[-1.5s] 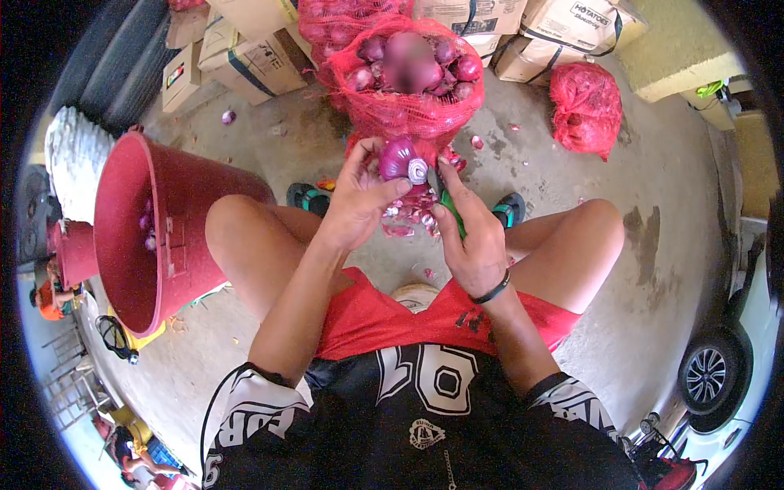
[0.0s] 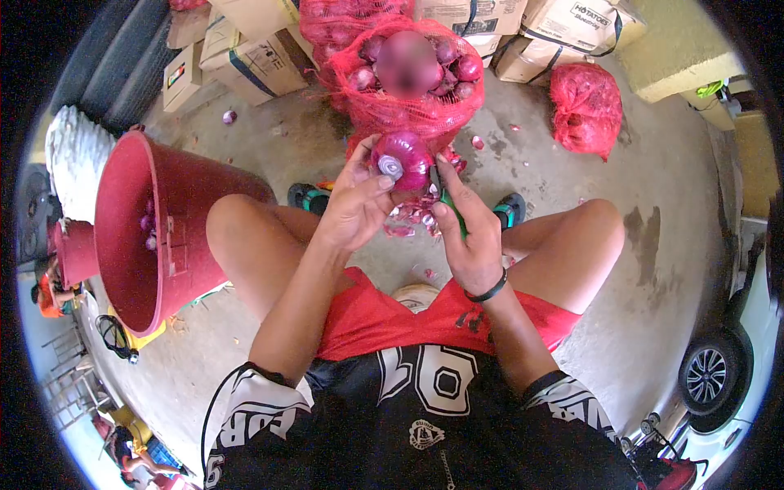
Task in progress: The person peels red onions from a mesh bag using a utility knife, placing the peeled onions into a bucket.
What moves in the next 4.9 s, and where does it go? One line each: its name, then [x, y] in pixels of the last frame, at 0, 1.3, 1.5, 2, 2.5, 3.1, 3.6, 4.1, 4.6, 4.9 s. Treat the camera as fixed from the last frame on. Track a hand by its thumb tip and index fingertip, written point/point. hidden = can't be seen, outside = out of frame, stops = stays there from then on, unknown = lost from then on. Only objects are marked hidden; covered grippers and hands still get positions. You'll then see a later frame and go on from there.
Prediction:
green utility knife: [447, 202] [466, 200] [482, 212] [447, 205] [444, 211] [447, 210] [443, 196] [448, 188] [442, 196] [440, 191]
red onion: [402, 160] [409, 178] [407, 183] [239, 100] hidden hidden hidden hidden hidden hidden
red onion: [426, 73] [426, 73] [426, 73] [426, 73] [426, 73] [427, 71] [384, 138] [405, 163] [400, 163] [408, 171]
left hand: [390, 176]/[394, 135] [402, 192]/[404, 143] [386, 192]/[398, 144] [212, 114]/[228, 93] [319, 31]/[323, 27] [437, 88]/[409, 46] [365, 145]/[368, 109] [394, 162]/[398, 138] [391, 164]/[401, 143] [416, 190]/[414, 153]
right hand: [440, 207]/[447, 161] [462, 199]/[462, 158] [486, 187]/[479, 152] [439, 214]/[437, 183] [432, 215]/[437, 200] [430, 215]/[441, 193] [442, 209]/[441, 174] [447, 195]/[448, 162] [445, 205]/[453, 162] [438, 201]/[449, 158]

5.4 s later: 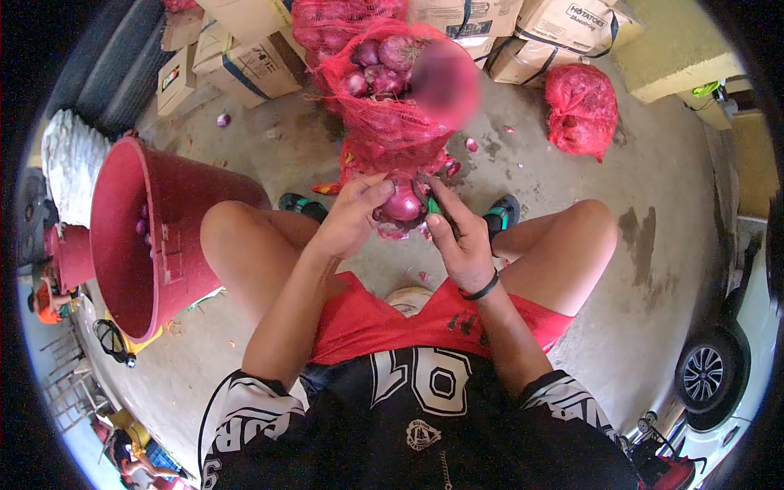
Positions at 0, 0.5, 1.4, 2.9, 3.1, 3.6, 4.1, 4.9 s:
green utility knife: [434, 206] [441, 204] [468, 220] [459, 222] [484, 211] [443, 209] [427, 210] [431, 213]
red onion: [402, 200] [410, 196] [397, 198] [392, 195] [389, 201] [384, 183] [391, 196] [388, 187]
left hand: [389, 190]/[406, 176] [409, 206]/[412, 173] [381, 205]/[391, 162] [396, 206]/[399, 163] [388, 210]/[395, 165] [389, 193]/[382, 153] [403, 209]/[388, 173] [384, 187]/[386, 166]
right hand: [430, 218]/[432, 181] [442, 210]/[435, 184] [456, 190]/[453, 170] [466, 198]/[450, 172] [497, 184]/[484, 157] [441, 219]/[439, 195] [424, 221]/[428, 193] [431, 224]/[433, 187]

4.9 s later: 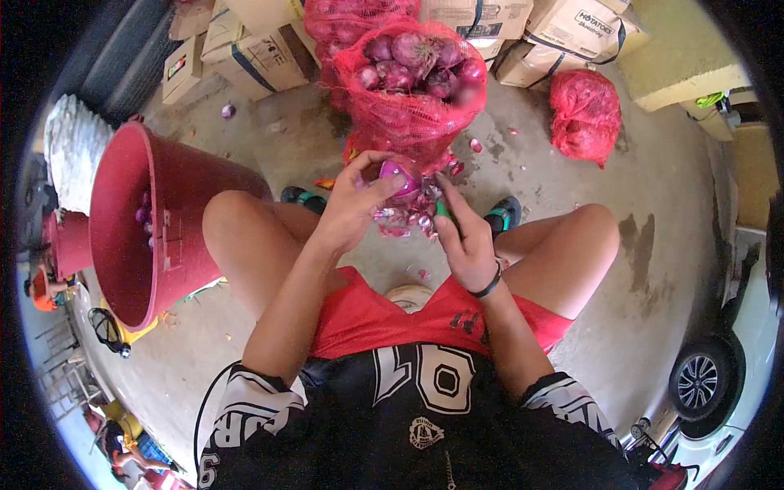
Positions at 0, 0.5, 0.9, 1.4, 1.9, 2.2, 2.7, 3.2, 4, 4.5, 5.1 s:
green utility knife: [440, 207] [435, 207] [434, 207] [474, 214] [444, 206] [443, 206] [442, 210] [434, 208] [463, 227] [448, 209] [440, 203]
red onion: [398, 179] [400, 179] [402, 185] [417, 202] [404, 172] [403, 173] [403, 172] [402, 186] [403, 191] [396, 171] [402, 178]
left hand: [395, 179]/[396, 158] [403, 177]/[402, 161] [407, 189]/[408, 166] [413, 228]/[421, 167] [396, 180]/[392, 142] [395, 179]/[389, 142] [387, 169]/[395, 148] [385, 171]/[408, 160] [407, 201]/[412, 159] [408, 189]/[395, 147] [414, 201]/[400, 153]
right hand: [440, 218]/[443, 182] [433, 220]/[433, 178] [435, 216]/[434, 179] [480, 185]/[474, 160] [442, 216]/[448, 179] [438, 216]/[447, 176] [440, 221]/[444, 180] [440, 224]/[435, 185] [474, 207]/[453, 175] [445, 217]/[452, 182] [439, 211]/[438, 176]

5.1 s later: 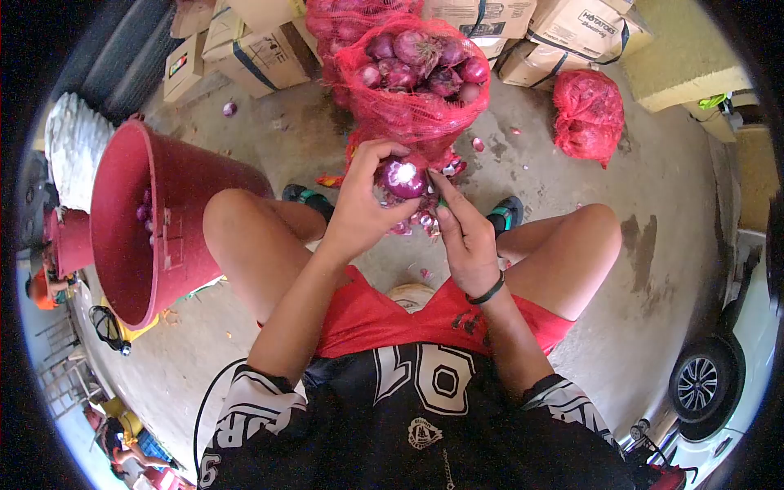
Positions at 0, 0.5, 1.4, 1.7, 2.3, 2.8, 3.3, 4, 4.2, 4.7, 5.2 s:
green utility knife: [442, 203] [488, 215] [549, 213] [560, 220] [444, 208] [463, 200] [451, 206] [443, 209] [454, 203] [427, 196] [445, 193]
red onion: [404, 178] [409, 175] [412, 179] [400, 167] [409, 172] [341, 137] hidden hidden hidden hidden hidden
red onion: hidden hidden hidden hidden hidden hidden hidden [430, 81] [396, 103] [404, 170] [406, 165]
left hand: [416, 201]/[402, 152] [400, 182]/[398, 146] [407, 180]/[408, 156] [388, 171]/[398, 146] [406, 185]/[407, 145] [313, 151]/[329, 112] [213, 59]/[223, 40] [430, 101]/[427, 60] [409, 136]/[391, 68] [410, 203]/[395, 144] [414, 193]/[396, 136]
right hand: [441, 211]/[440, 176] [501, 192]/[489, 159] [575, 201]/[560, 164] [585, 210]/[578, 172] [445, 219]/[451, 178] [462, 212]/[462, 178] [452, 216]/[451, 184] [438, 221]/[441, 198] [451, 213]/[448, 185] [429, 210]/[436, 164] [446, 207]/[443, 174]

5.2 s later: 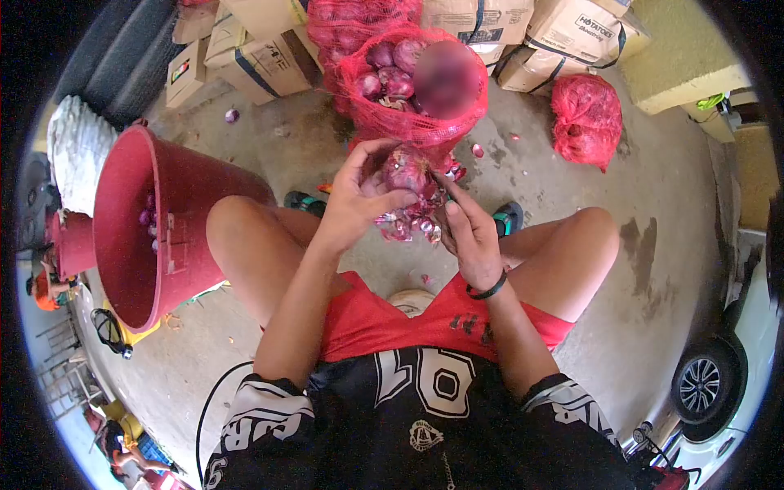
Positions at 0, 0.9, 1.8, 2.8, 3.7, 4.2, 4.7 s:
green utility knife: [443, 200] [444, 200] [463, 220] [435, 205] [463, 228] [482, 212] [444, 210]
red onion: [405, 173] [411, 185] [406, 184] [406, 178] [403, 180] [399, 176] [409, 191]
left hand: [413, 200]/[395, 144] [408, 190]/[406, 171] [411, 193]/[411, 159] [414, 189]/[395, 164] [400, 186]/[403, 145] [395, 182]/[394, 144] [418, 203]/[412, 164]
right hand: [444, 213]/[442, 180] [438, 208]/[438, 174] [471, 194]/[450, 172] [433, 214]/[451, 167] [475, 216]/[450, 183] [480, 198]/[479, 170] [439, 220]/[449, 174]

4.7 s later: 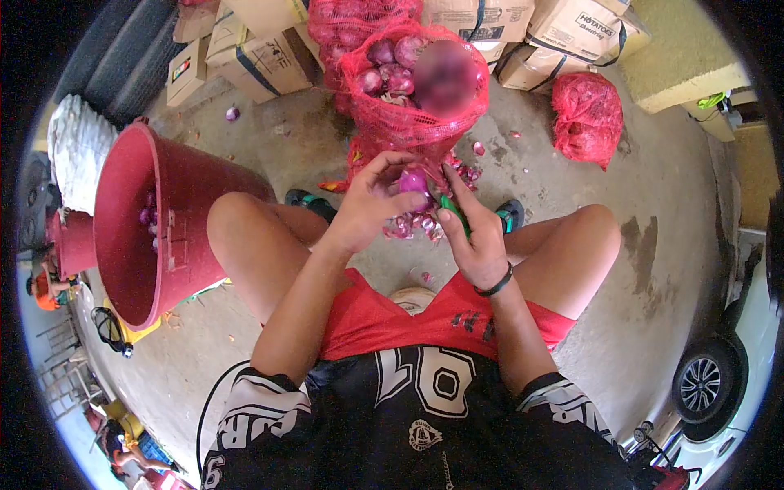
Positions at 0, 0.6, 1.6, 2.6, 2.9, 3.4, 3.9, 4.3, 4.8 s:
green utility knife: [446, 205] [451, 206] [452, 214] [451, 202] [448, 203] [477, 216] [463, 216] [446, 208] [468, 196]
red onion: [410, 186] [403, 172] [395, 171] [414, 177] [412, 183] [402, 174] [406, 170] [415, 178] [410, 178]
left hand: [419, 197]/[414, 159] [405, 189]/[392, 145] [412, 184]/[394, 140] [398, 164]/[414, 157] [394, 168]/[416, 160] [403, 186]/[403, 147] [406, 184]/[405, 141] [426, 202]/[416, 148] [408, 185]/[406, 146]
right hand: [441, 215]/[451, 168] [446, 214]/[447, 180] [452, 210]/[457, 165] [449, 213]/[464, 165] [447, 213]/[448, 173] [479, 195]/[476, 162] [462, 208]/[455, 178] [445, 220]/[452, 175] [467, 199]/[479, 164]

